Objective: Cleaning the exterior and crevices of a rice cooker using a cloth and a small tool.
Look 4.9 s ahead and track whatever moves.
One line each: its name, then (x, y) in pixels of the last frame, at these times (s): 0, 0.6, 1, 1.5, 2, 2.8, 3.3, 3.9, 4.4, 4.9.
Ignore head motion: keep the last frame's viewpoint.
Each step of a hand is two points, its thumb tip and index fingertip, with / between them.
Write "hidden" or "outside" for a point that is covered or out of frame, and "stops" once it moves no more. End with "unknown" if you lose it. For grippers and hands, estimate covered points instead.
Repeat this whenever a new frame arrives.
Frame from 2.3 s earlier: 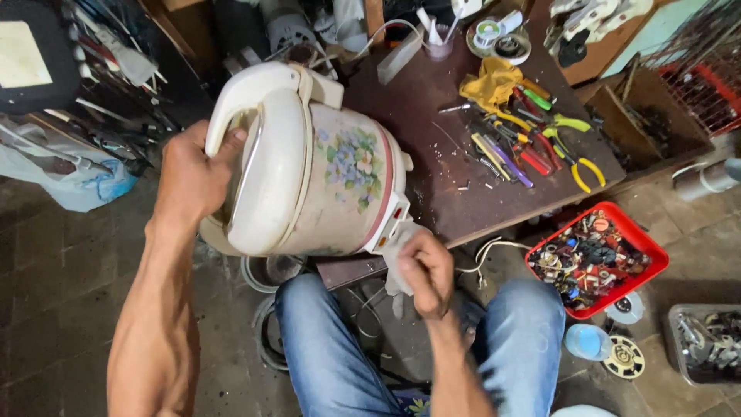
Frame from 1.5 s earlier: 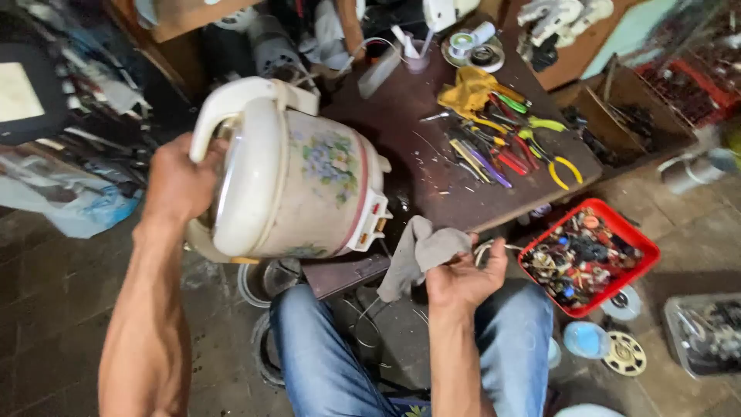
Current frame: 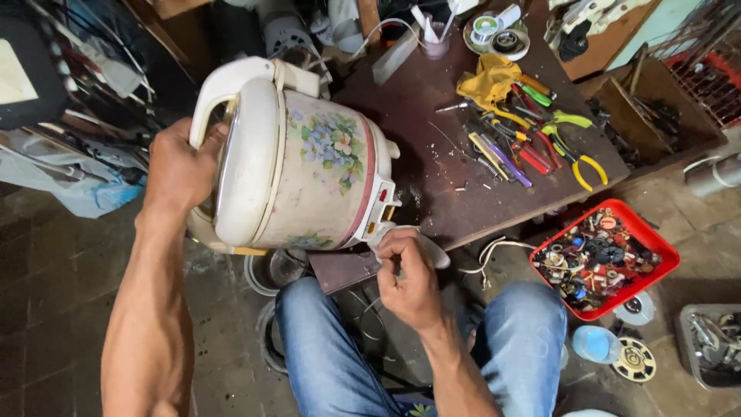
white floral rice cooker: (295, 168) (289, 163) (292, 168) (288, 173) (289, 172) (294, 171) (303, 175) (298, 170) (296, 175) (283, 188)
grey cleaning cloth: (405, 241) (366, 210) (420, 228) (401, 242) (398, 256) (387, 196) (451, 235) (356, 203) (414, 206) (378, 265)
left hand: (225, 126)/(218, 142) (221, 126)/(214, 141) (223, 130)/(216, 143) (220, 128)/(215, 140) (214, 125)/(211, 124) (233, 123)/(222, 140) (241, 117)/(225, 139) (237, 120)/(222, 139) (232, 123)/(223, 136) (230, 142)/(227, 151)
right hand: (386, 255)/(381, 260) (348, 232)/(374, 188) (448, 192)/(450, 180) (408, 213)/(397, 211) (387, 238)/(376, 236) (381, 152)/(387, 136) (486, 165)/(477, 167) (357, 193)/(381, 157) (400, 192)/(400, 184) (370, 249)/(374, 229)

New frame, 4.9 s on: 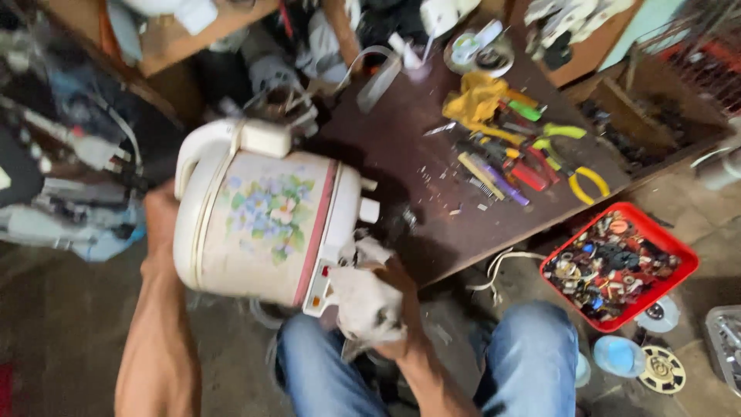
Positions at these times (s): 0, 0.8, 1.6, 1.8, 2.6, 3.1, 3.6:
white floral rice cooker: (269, 220) (265, 212) (277, 247) (283, 253) (333, 241) (304, 230) (299, 210)
grey cleaning cloth: (366, 299) (357, 299) (392, 284) (402, 283) (439, 275) (420, 270) (371, 276)
left hand: (210, 180)/(210, 188) (205, 171)/(199, 180) (183, 208)/(172, 209) (168, 223)/(159, 224) (246, 200)/(244, 190) (156, 234)/(140, 209) (213, 182)/(219, 157)
right hand: (357, 282)/(360, 261) (361, 281)/(362, 285) (359, 282)/(358, 286) (383, 284)/(382, 287) (393, 263)/(399, 262) (383, 279)/(381, 277) (372, 235)/(370, 225)

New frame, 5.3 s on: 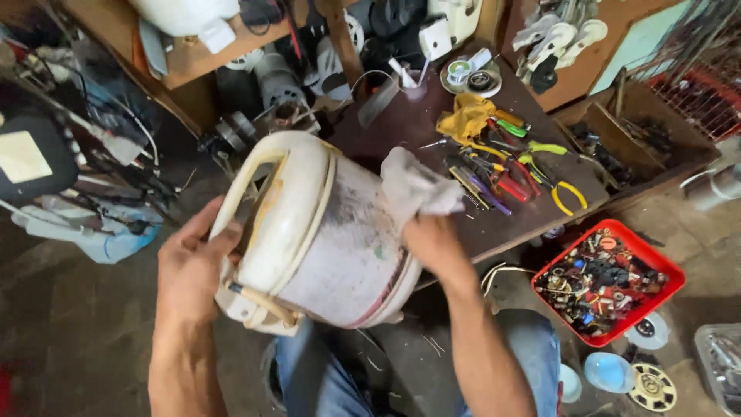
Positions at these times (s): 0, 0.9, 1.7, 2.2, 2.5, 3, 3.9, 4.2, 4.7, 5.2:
white floral rice cooker: (321, 232) (304, 243) (298, 232) (278, 219) (269, 224) (277, 220) (289, 220) (278, 220) (280, 216) (289, 222)
grey cleaning cloth: (415, 189) (386, 188) (432, 243) (391, 193) (387, 213) (397, 247) (409, 279) (369, 309) (388, 259) (379, 272)
left hand: (238, 230)/(224, 203) (216, 244)/(203, 212) (207, 231)/(202, 205) (192, 219)/(200, 201) (180, 230)/(190, 208) (188, 226)/(196, 205) (201, 219)/(201, 197) (191, 216)/(196, 195) (194, 214)/(197, 194) (201, 217)/(200, 193)
right hand: (406, 222)/(409, 233) (389, 228)/(399, 202) (407, 225)/(402, 232) (373, 218)/(367, 210) (367, 241)/(359, 222) (394, 261)/(388, 246) (395, 299)/(396, 282) (383, 298)/(382, 280) (367, 276)/(362, 277) (374, 266)/(364, 269)

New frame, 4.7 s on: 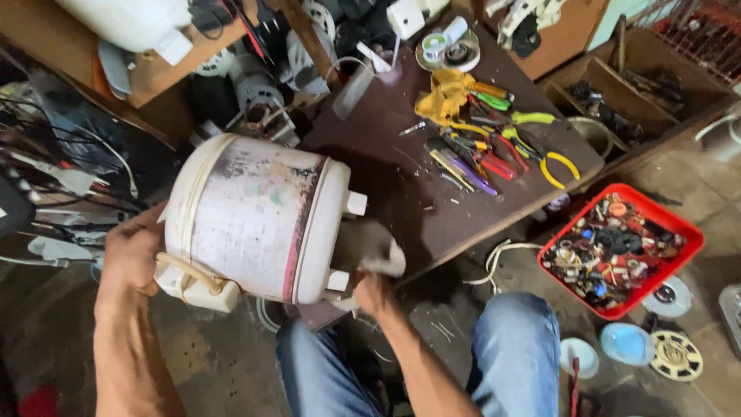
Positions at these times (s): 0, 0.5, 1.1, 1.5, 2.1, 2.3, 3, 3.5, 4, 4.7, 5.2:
white floral rice cooker: (255, 220) (261, 226) (259, 233) (259, 226) (268, 232) (265, 233) (264, 226) (264, 221) (254, 220) stops
grey cleaning cloth: (373, 253) (362, 267) (374, 237) (367, 239) (378, 217) (363, 272) (371, 241) (360, 270) (363, 311) (350, 295) (344, 320)
right hand: (353, 272)/(349, 272) (355, 261)/(346, 265) (339, 249)/(339, 243) (342, 240)/(339, 229) (351, 227)/(347, 208) (374, 255)/(365, 231) (356, 280)/(350, 256) (339, 295)/(335, 280) (368, 286)/(347, 296) (358, 287)/(336, 317) (361, 288)/(340, 300)

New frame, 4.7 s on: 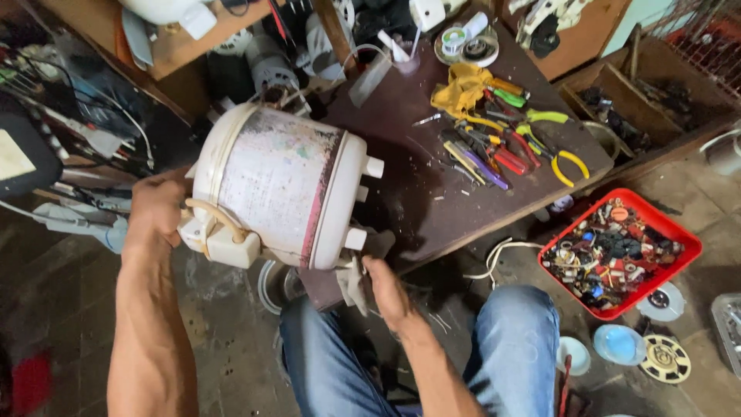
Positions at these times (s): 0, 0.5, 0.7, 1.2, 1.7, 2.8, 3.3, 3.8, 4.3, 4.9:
white floral rice cooker: (276, 188) (276, 192) (273, 194) (271, 203) (271, 201) (287, 187) (293, 187) (313, 181) (309, 181) (303, 184)
grey cleaning cloth: (361, 266) (351, 294) (399, 268) (362, 260) (374, 238) (372, 286) (381, 270) (405, 349) (403, 276) (394, 170)
left hand: (187, 190)/(193, 173) (187, 191)/(194, 175) (190, 193)/(194, 174) (195, 198)/(195, 175) (193, 201)/(191, 183) (197, 181)/(186, 165) (202, 176)/(195, 159) (224, 160)/(221, 143) (217, 163)/(214, 148) (224, 161)/(211, 141)
right hand: (370, 260)/(347, 286) (370, 265)/(348, 275) (424, 245)/(407, 247) (360, 224)/(357, 219) (372, 217)/(371, 211) (372, 279)/(378, 266) (378, 248)/(371, 230) (403, 345)/(409, 330) (366, 292)/(371, 274) (351, 219)/(355, 185)

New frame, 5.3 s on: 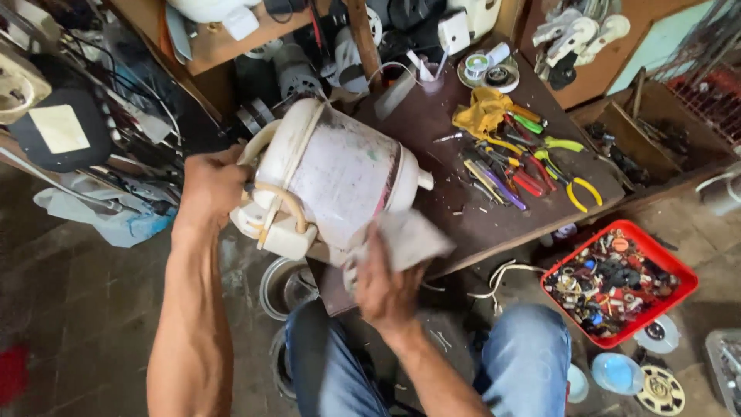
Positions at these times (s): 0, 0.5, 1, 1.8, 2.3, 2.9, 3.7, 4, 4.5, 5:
white floral rice cooker: (328, 183) (319, 216) (333, 202) (348, 197) (368, 192) stops
grey cleaning cloth: (399, 243) (432, 211) (464, 287) (486, 322) (449, 342) (390, 373) (379, 321) (387, 340) (451, 384) (483, 401)
left hand: (250, 166)/(244, 145) (241, 200)/(234, 171) (257, 180)/(259, 180) (343, 144)/(348, 157) (368, 200)/(322, 174) (385, 340)/(388, 329) (349, 339)/(369, 315) (393, 341)/(385, 323) outside/(426, 367) (398, 405)/(399, 394)
right hand: (362, 251)/(367, 221) (409, 170)/(402, 166) (469, 255)/(455, 226) (472, 298)/(479, 282) unknown

